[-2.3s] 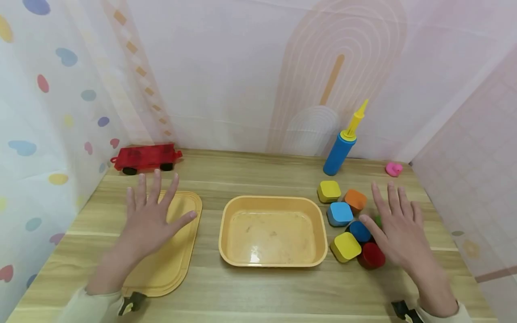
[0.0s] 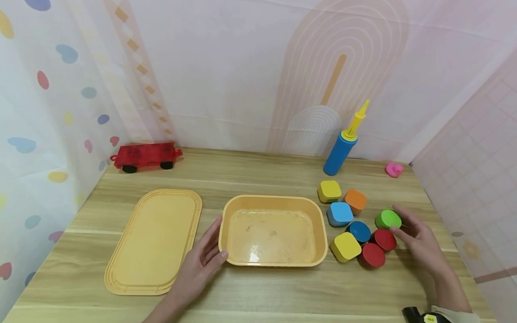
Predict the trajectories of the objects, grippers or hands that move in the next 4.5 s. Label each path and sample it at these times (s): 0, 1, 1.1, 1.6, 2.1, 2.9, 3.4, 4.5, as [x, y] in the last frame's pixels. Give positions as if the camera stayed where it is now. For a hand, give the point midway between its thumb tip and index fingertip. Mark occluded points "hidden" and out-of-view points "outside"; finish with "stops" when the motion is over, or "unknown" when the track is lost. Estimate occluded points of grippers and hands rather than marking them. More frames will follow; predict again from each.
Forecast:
green round block: [389, 220] [389, 219] [389, 219] [395, 215] [388, 209] [346, 206] [316, 211] [269, 219]
right hand: [377, 214] [377, 217] [378, 217] [386, 213] [379, 206] [334, 204] [303, 210] [257, 219]

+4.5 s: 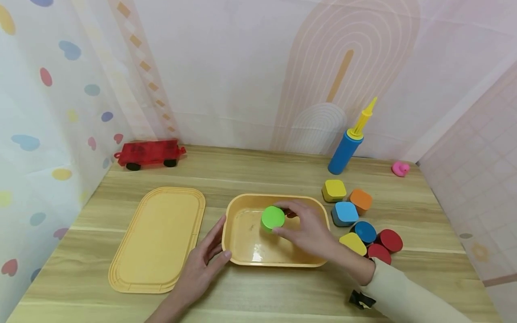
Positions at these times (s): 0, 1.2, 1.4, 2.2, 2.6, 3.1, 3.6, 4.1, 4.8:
green round block: [273, 219] [257, 220] [256, 219] [244, 215] stops
right hand: [260, 218] [245, 219] [244, 218] [242, 215] [242, 215] [244, 214] [256, 209] [263, 213] [285, 217]

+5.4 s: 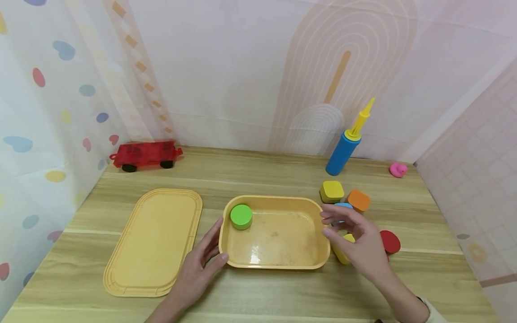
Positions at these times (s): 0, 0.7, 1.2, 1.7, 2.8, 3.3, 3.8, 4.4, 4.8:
right hand: [310, 217] [339, 224] [360, 227] [379, 226] [382, 234] [379, 235] stops

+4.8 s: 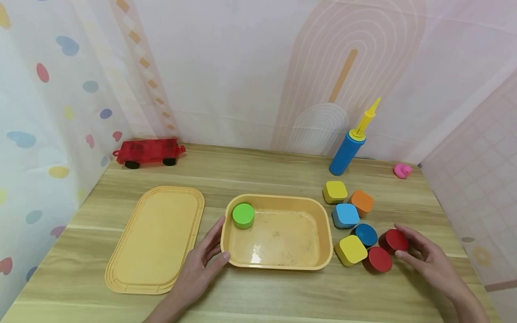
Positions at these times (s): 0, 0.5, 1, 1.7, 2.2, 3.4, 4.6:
red round block: [394, 241] [395, 239] [398, 235] [390, 226] [368, 222] [305, 224] [276, 226]
right hand: [379, 236] [380, 236] [386, 232] [378, 222] [354, 218] [290, 221] [263, 224]

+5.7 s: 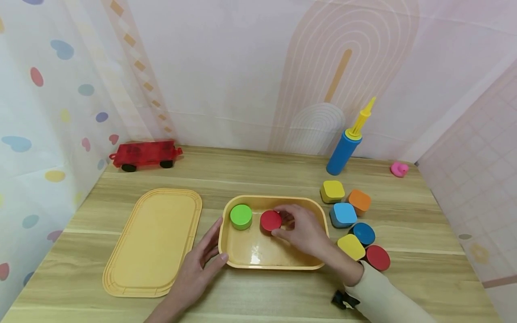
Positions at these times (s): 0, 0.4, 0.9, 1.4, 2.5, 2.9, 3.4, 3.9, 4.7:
red round block: [271, 223] [267, 219] [264, 216] stops
right hand: [261, 221] [259, 218] [258, 216] [258, 216] [273, 213] [286, 214] [305, 214] [325, 221] [351, 232]

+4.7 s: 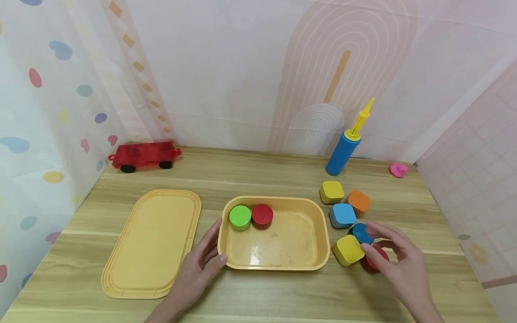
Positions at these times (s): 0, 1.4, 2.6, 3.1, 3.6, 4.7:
red round block: [374, 259] [374, 259] [375, 260] [376, 260] [383, 260] [382, 246]
right hand: [350, 232] [366, 254] [362, 258] [364, 257] [368, 256] [369, 243]

